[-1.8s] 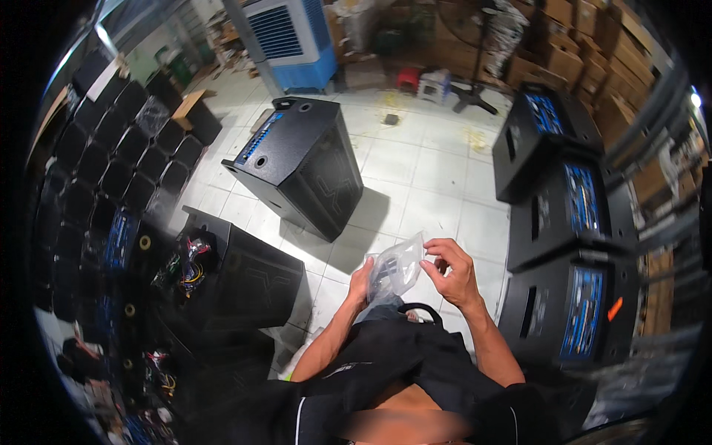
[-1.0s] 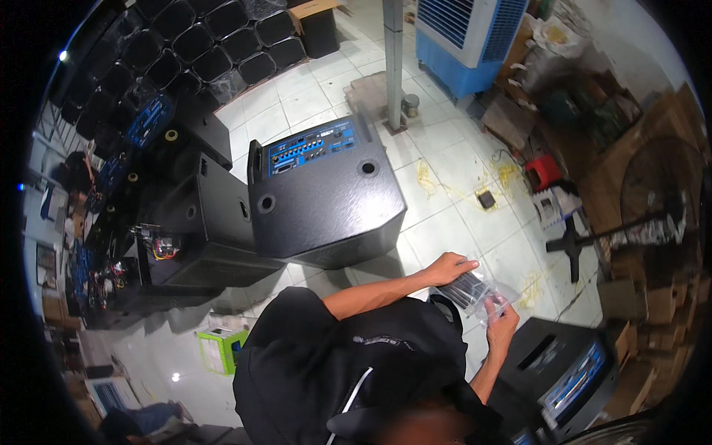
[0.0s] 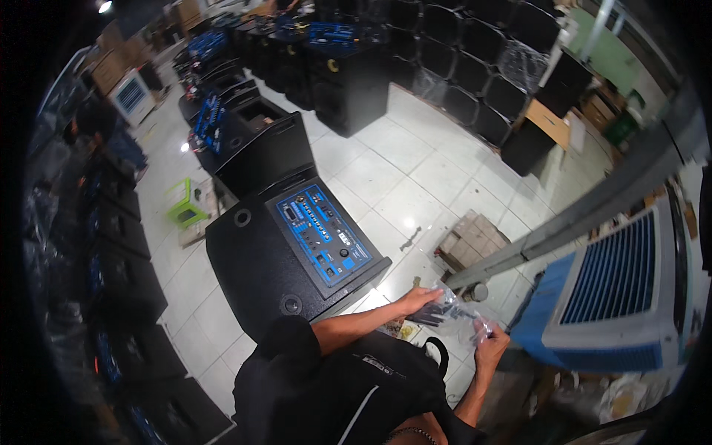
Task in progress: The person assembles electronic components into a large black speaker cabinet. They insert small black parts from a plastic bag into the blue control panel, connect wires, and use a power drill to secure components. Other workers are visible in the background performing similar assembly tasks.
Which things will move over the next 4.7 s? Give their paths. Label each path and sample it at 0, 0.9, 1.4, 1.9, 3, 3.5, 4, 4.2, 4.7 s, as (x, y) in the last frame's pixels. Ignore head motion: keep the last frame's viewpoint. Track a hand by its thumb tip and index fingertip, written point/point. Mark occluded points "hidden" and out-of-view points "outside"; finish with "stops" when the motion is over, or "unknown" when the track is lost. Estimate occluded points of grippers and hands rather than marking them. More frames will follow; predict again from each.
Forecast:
clear plastic zip bag of black parts: (454, 313) (310, 302) (270, 290) (270, 295) (274, 292) stops
short black antenna rod: hidden (369, 197) (320, 211) (309, 216) stops
left hand: (437, 293)/(434, 308) (315, 324)/(317, 316) (268, 322)/(273, 312) (270, 328)/(274, 318) (272, 325)/(280, 316) stops
right hand: (475, 326)/(479, 323) (368, 179)/(364, 176) (319, 202)/(316, 202) (312, 207)/(308, 207) (307, 211)/(309, 207) (303, 214)/(305, 210) stops

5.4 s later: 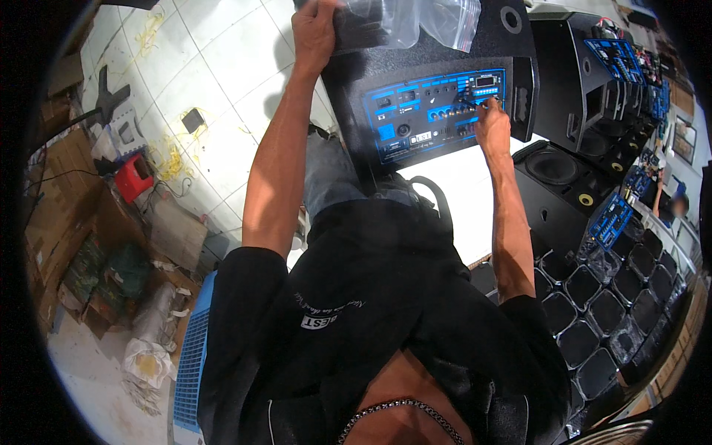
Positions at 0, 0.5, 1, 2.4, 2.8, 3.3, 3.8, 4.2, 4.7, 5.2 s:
clear plastic zip bag of black parts: (400, 20) (404, 24) (407, 25) (409, 26) (411, 25) (411, 26) (416, 25) stops
right hand: (482, 109)/(486, 104) (481, 111)/(481, 101) (481, 108)/(486, 99) (481, 109)/(484, 100) (482, 107)/(484, 101) (476, 105)/(480, 99) (474, 106)/(479, 97) (471, 107)/(479, 96) (472, 106)/(478, 95) (476, 105)/(478, 91)

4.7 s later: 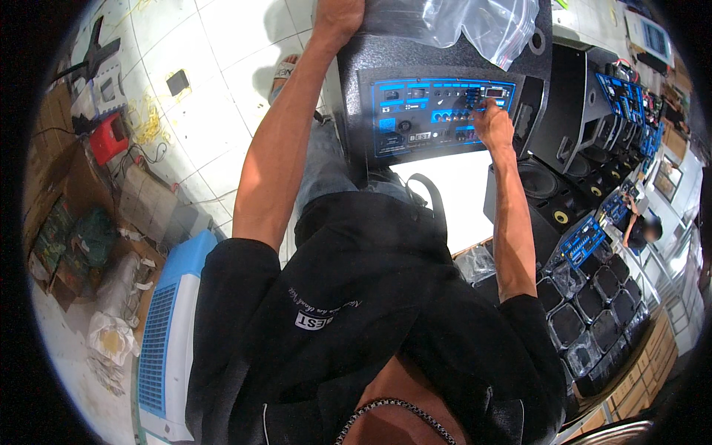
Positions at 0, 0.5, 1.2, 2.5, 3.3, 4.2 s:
clear plastic zip bag of black parts: (449, 23) (451, 23) (434, 12) (437, 9) (433, 8) outside
right hand: (476, 114)/(484, 103) (480, 113)/(484, 99) (460, 103)/(465, 105) (462, 110)/(475, 107) (484, 107)/(490, 104) (392, 217)/(394, 215)

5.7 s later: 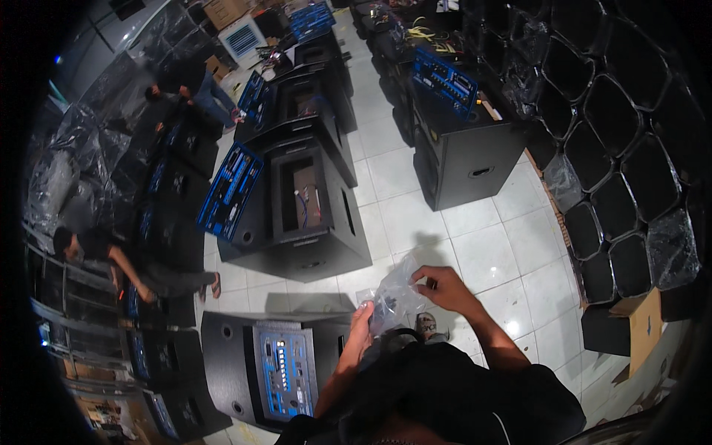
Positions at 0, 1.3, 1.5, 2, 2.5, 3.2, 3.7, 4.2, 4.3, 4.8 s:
clear plastic zip bag of black parts: (394, 298) (348, 132) (338, 120) (350, 96) (332, 76) (335, 61) (357, 51) (352, 46) stops
short black antenna rod: hidden (392, 74) (403, 35) (390, 25) (377, 22) (375, 11) (384, 13) (384, 5) stops
left hand: (369, 304)/(376, 303) (345, 148)/(347, 145) (335, 136)/(339, 136) (342, 103)/(346, 103) (325, 83)/(328, 81) (326, 66)/(331, 65) (347, 53)/(352, 56) (342, 49)/(348, 50) stops
right hand: (416, 289)/(415, 281) (397, 75)/(396, 74) (411, 43)/(413, 41) (391, 30)/(390, 29) (375, 23)/(382, 21) (370, 10)/(387, 8) (379, 12)/(396, 10) (380, 2)/(393, 5) stops

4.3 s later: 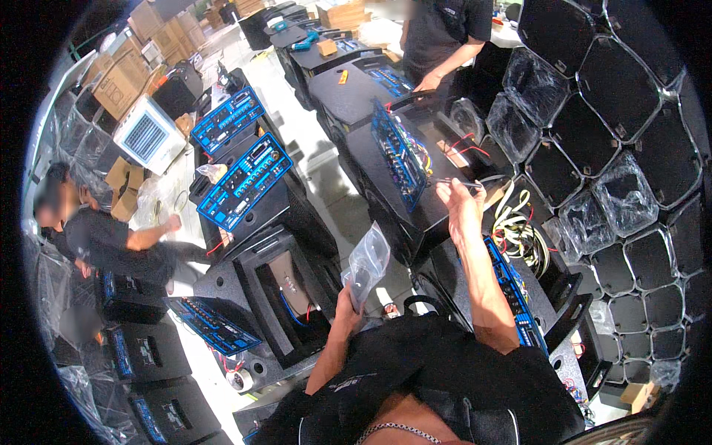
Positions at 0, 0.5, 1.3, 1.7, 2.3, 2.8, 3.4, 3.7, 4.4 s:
clear plastic zip bag of black parts: (366, 265) (362, 258) (364, 257) (349, 259) (333, 226) (322, 203) (332, 128) (313, 80) (289, 79)
short black antenna rod: (456, 182) (449, 182) (416, 216) (400, 232) (358, 190) (347, 158) (350, 120) (351, 110) (328, 108)
left hand: (351, 282)/(362, 280) (345, 273)/(357, 272) (346, 272)/(358, 271) (335, 272)/(348, 270) (320, 239)/(331, 237) (310, 213)/(318, 213) (320, 142)/(329, 142) (306, 95)/(314, 93) (275, 86)/(281, 86)
right hand: (456, 182)/(472, 178) (447, 181)/(461, 175) (437, 202)/(437, 197) (411, 228)/(411, 228) (366, 189)/(365, 188) (357, 157)/(355, 158) (358, 120)/(356, 118) (359, 110)/(359, 110) (334, 103)/(336, 104)

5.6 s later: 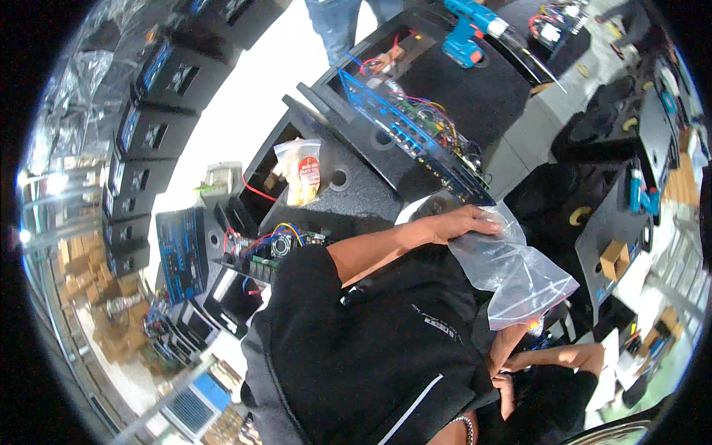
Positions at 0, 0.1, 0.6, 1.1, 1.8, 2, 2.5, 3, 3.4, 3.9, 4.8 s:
clear plastic zip bag of black parts: (510, 267) (515, 263) (532, 274) (589, 255) (582, 174) (576, 168) (584, 150) (542, 147) (492, 161) outside outside
short black antenna rod: hidden hidden (555, 214) hidden hidden hidden hidden hidden (569, 126) (595, 60) (584, 34)
left hand: (499, 228)/(500, 236) (502, 223)/(503, 233) (521, 241)/(520, 254) (573, 214)/(569, 223) (546, 160)/(554, 170) (537, 157)/(547, 162) (540, 144)/(553, 155) (499, 150)/(504, 147) (467, 154)/(473, 153) (520, 24)/(525, 28) outside
right hand: (514, 307)/(514, 301) (528, 293)/(527, 288) (560, 231)/(557, 223) (557, 215)/(554, 208) (523, 192)/(519, 189) (512, 192)/(508, 189) (548, 179)/(544, 178) (529, 166)/(526, 167) (579, 133)/(578, 131) (603, 69)/(602, 67) (592, 42)/(591, 39)

